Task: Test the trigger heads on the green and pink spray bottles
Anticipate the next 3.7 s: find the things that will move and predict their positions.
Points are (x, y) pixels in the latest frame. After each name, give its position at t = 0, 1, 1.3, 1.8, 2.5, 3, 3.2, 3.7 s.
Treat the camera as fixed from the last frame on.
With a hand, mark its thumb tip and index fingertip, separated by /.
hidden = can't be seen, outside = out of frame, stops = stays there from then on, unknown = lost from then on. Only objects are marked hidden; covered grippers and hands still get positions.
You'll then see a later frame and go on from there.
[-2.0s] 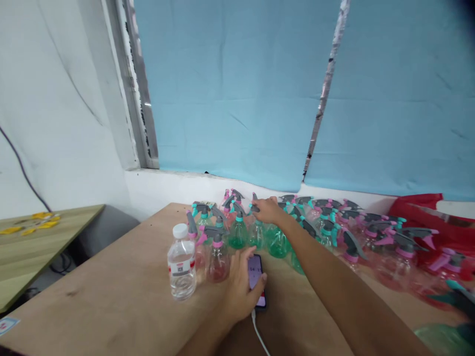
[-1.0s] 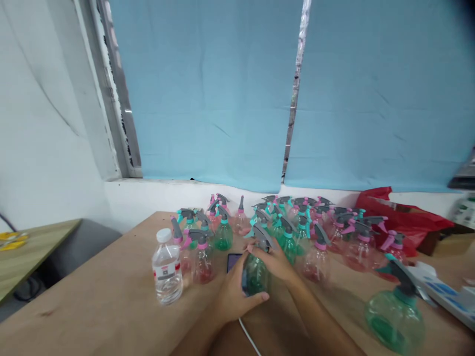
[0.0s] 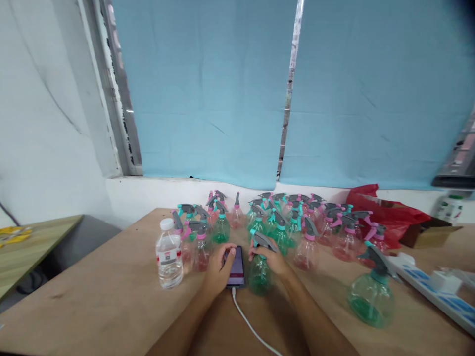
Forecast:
green spray bottle: (260, 267) (260, 270) (260, 270) (260, 271) (260, 271) (259, 268) (254, 259) (257, 251)
left hand: (234, 250)/(237, 249) (229, 255)/(220, 266) (229, 253)/(221, 265) (231, 253)/(223, 265) (235, 251)/(233, 253) (237, 256)/(237, 258) (241, 261)/(241, 256) (255, 272)/(252, 242)
right hand: (251, 248)/(251, 247) (255, 252)/(249, 245) (255, 253)/(250, 249) (255, 254)/(247, 246) (255, 253)/(247, 246) (253, 246)/(248, 240) (252, 244)/(253, 235) (260, 239)/(259, 235)

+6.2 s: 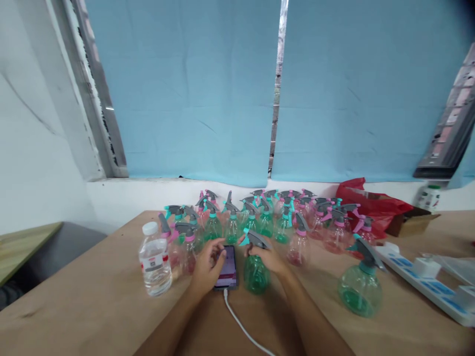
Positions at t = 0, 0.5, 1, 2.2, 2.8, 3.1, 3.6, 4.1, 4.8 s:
green spray bottle: (256, 267) (253, 269) (254, 270) (250, 271) (261, 244) (265, 236) (271, 232) (271, 234) (274, 238)
left hand: (223, 252)/(224, 241) (225, 251)/(226, 248) (226, 252)/(227, 249) (228, 255)/(230, 255) (226, 255)/(229, 255) (227, 255)/(229, 254) (227, 257)/(230, 254) (227, 257)/(230, 255) (229, 258)/(232, 258)

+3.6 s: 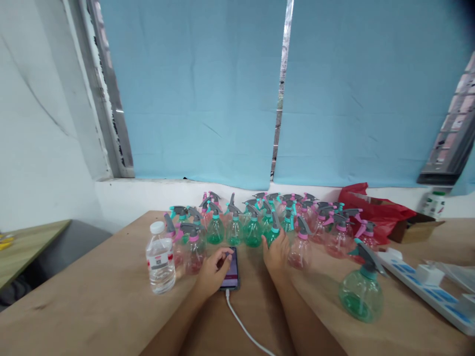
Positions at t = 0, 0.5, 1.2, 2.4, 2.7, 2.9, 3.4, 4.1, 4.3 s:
green spray bottle: (252, 228) (252, 228) (250, 228) (247, 248) (249, 255) (252, 257) (254, 268) (256, 271) (257, 272)
right hand: (265, 235)/(281, 227) (267, 238)/(281, 230) (246, 239)/(248, 227) (253, 237)/(255, 235) (253, 240)/(259, 228) (254, 243)/(252, 239) (249, 251)/(243, 243) (252, 255)/(242, 249) (251, 255)/(243, 251)

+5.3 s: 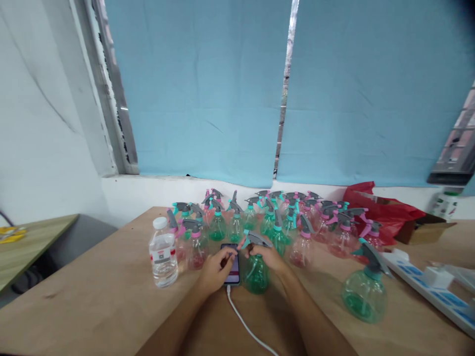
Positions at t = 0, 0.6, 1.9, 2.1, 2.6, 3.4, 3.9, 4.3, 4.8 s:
green spray bottle: (256, 267) (254, 266) (252, 257) (249, 252) (247, 243) (248, 236) stops
left hand: (234, 257)/(236, 258) (230, 252)/(232, 256) (233, 256)/(234, 260) (233, 256)/(235, 260) (233, 256)/(235, 261) (213, 245)/(206, 236) (211, 242)/(203, 228) (212, 243)/(201, 227) (210, 243)/(198, 235)
right hand: (251, 252)/(243, 245) (251, 251)/(242, 245) (250, 239)/(249, 230) (248, 241)/(252, 232) (247, 244)/(255, 232) (247, 247)/(253, 234) (252, 250)/(248, 237) (250, 252)/(247, 237) (247, 251)/(246, 236)

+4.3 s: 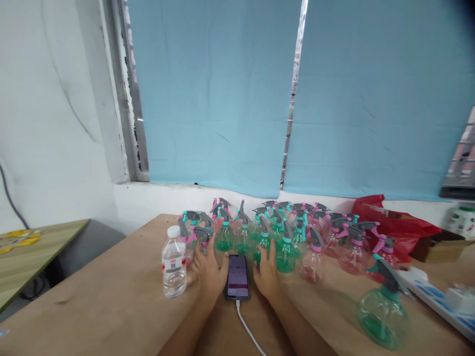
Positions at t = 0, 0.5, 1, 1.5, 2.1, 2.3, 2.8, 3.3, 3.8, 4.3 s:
green spray bottle: (264, 244) (263, 243) (263, 242) (267, 231) stops
pink spray bottle: (203, 249) (204, 250) (208, 251) (231, 263) (265, 266) (262, 271) (262, 271) (262, 276) stops
left hand: (223, 252)/(212, 235) (220, 253)/(209, 244) (217, 254)/(210, 246) (233, 262)/(232, 258) (237, 265)/(237, 252) (231, 258)/(230, 248) (235, 261)/(234, 253) (229, 254)/(230, 263) (228, 252)/(222, 268) (229, 252)/(224, 268)
right hand: (260, 264)/(257, 247) (257, 263)/(256, 246) (257, 263)/(254, 247) (247, 272)/(247, 249) (263, 255)/(260, 241) (258, 256)/(255, 245) (257, 253)/(255, 247) (252, 256)/(250, 254) (253, 256)/(253, 253) (254, 259)/(256, 260)

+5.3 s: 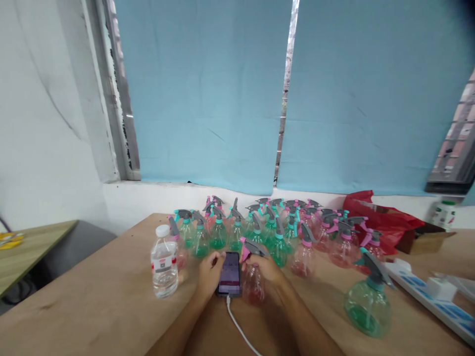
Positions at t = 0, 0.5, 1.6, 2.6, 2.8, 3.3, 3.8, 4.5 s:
pink spray bottle: (253, 277) (247, 270) (256, 262) (259, 263) (263, 262) (260, 263) (257, 264) (255, 265)
left hand: (226, 253)/(220, 268) (223, 251)/(218, 267) (218, 249)/(215, 264) (216, 248)/(217, 246) (212, 250)/(206, 244) (210, 249)/(194, 237) (211, 248)/(195, 238) (214, 249)/(202, 235)
right hand: (248, 261)/(242, 259) (240, 255)/(234, 256) (251, 257)/(255, 248) (256, 257)/(259, 252) (259, 255)/(262, 251) (257, 257)/(258, 252) (255, 258)/(256, 252) (250, 265)/(256, 249)

